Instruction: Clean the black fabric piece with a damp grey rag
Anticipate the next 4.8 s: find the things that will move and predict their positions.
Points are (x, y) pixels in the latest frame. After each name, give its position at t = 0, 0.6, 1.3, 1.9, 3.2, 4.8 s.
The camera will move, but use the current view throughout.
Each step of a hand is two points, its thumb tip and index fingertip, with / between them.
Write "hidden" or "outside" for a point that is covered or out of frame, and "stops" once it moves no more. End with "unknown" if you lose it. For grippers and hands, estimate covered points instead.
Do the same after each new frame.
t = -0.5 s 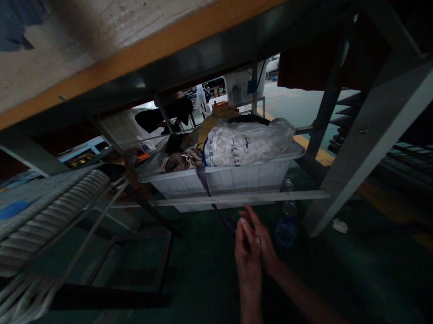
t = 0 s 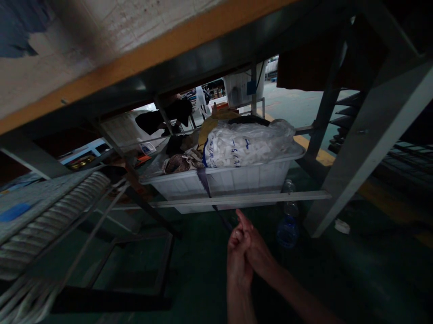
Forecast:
left hand: (249, 233)/(247, 225) (247, 231)/(243, 225) (246, 235)/(242, 227) (243, 226)/(246, 230) unknown

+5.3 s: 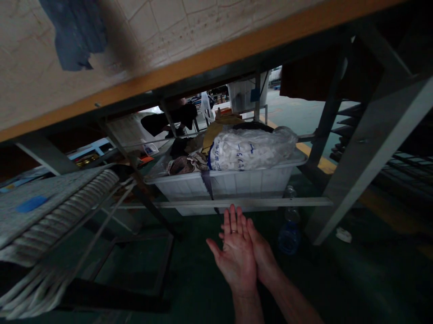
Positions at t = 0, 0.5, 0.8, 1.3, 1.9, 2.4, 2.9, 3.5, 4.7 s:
left hand: (206, 235)/(224, 209) (266, 242)/(262, 226) (266, 238)/(262, 219) (291, 241)/(288, 221) (291, 245)/(288, 226) (292, 253)/(288, 233) (275, 250)/(279, 235) (292, 243)/(284, 222) (292, 235)/(298, 222)

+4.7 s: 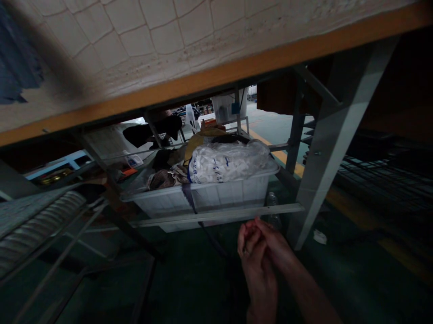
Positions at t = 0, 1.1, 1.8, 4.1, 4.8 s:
left hand: (262, 249)/(266, 235) (227, 236)/(227, 238) (213, 232)/(231, 222) (168, 211)/(177, 212) (150, 218)/(153, 221)

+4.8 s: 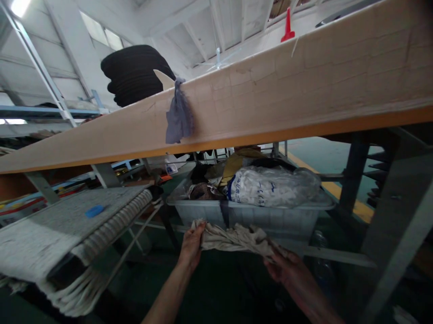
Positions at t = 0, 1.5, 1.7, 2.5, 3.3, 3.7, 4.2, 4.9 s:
grey rag: (233, 238) (257, 281) (262, 263) (244, 250) (354, 302) outside outside outside
left hand: (207, 222)/(208, 226) (237, 250)/(236, 242) (242, 245)/(242, 235) (247, 240)/(241, 243) (327, 258)/(327, 256) (311, 278)/(303, 266) (347, 307)/(343, 298) outside
right hand: (267, 246)/(264, 252) (263, 253)/(261, 252) (268, 249)/(264, 250) (257, 253)/(251, 241) (338, 272)/(324, 255) (363, 289)/(352, 284) (362, 307)/(345, 292) outside

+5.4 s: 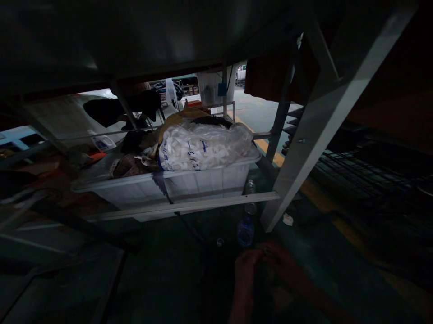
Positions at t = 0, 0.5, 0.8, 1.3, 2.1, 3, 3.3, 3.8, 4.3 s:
grey rag: (274, 281) (267, 234) (281, 238) (284, 254) (276, 261) (274, 261) (273, 243) stops
blue plastic water bottle: (246, 230) (247, 225) (249, 225) (234, 229) (221, 230) (221, 230) (234, 231) (237, 232) (240, 233)
left hand: (255, 252)/(259, 253) (253, 233)/(237, 215) (251, 236)/(245, 215) (239, 240)/(243, 218) (229, 236)/(240, 217) (230, 236)/(238, 216) (241, 240)/(237, 218) unknown
right hand: (262, 253)/(257, 246) (252, 214)/(250, 210) (258, 218)/(257, 217) (261, 231)/(257, 228) (254, 236)/(251, 235) (253, 235)/(253, 235) (255, 221)/(256, 221) unknown

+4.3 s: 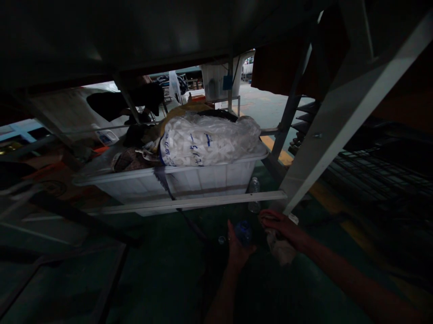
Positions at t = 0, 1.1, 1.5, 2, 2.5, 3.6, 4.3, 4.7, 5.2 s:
grey rag: (281, 247) (252, 258) (234, 266) (231, 290) (249, 238) (240, 276) (252, 270) (257, 254) (232, 281)
blue plastic water bottle: (244, 233) hidden hidden (221, 267) hidden hidden hidden hidden hidden
left hand: (255, 250)/(230, 221) (157, 252)/(184, 225) (170, 259)/(194, 230) (168, 259)/(190, 232) (172, 262)/(198, 235) (196, 254)/(210, 233) (237, 268)/(236, 235) (240, 279)/(246, 238) (189, 254)/(195, 252)

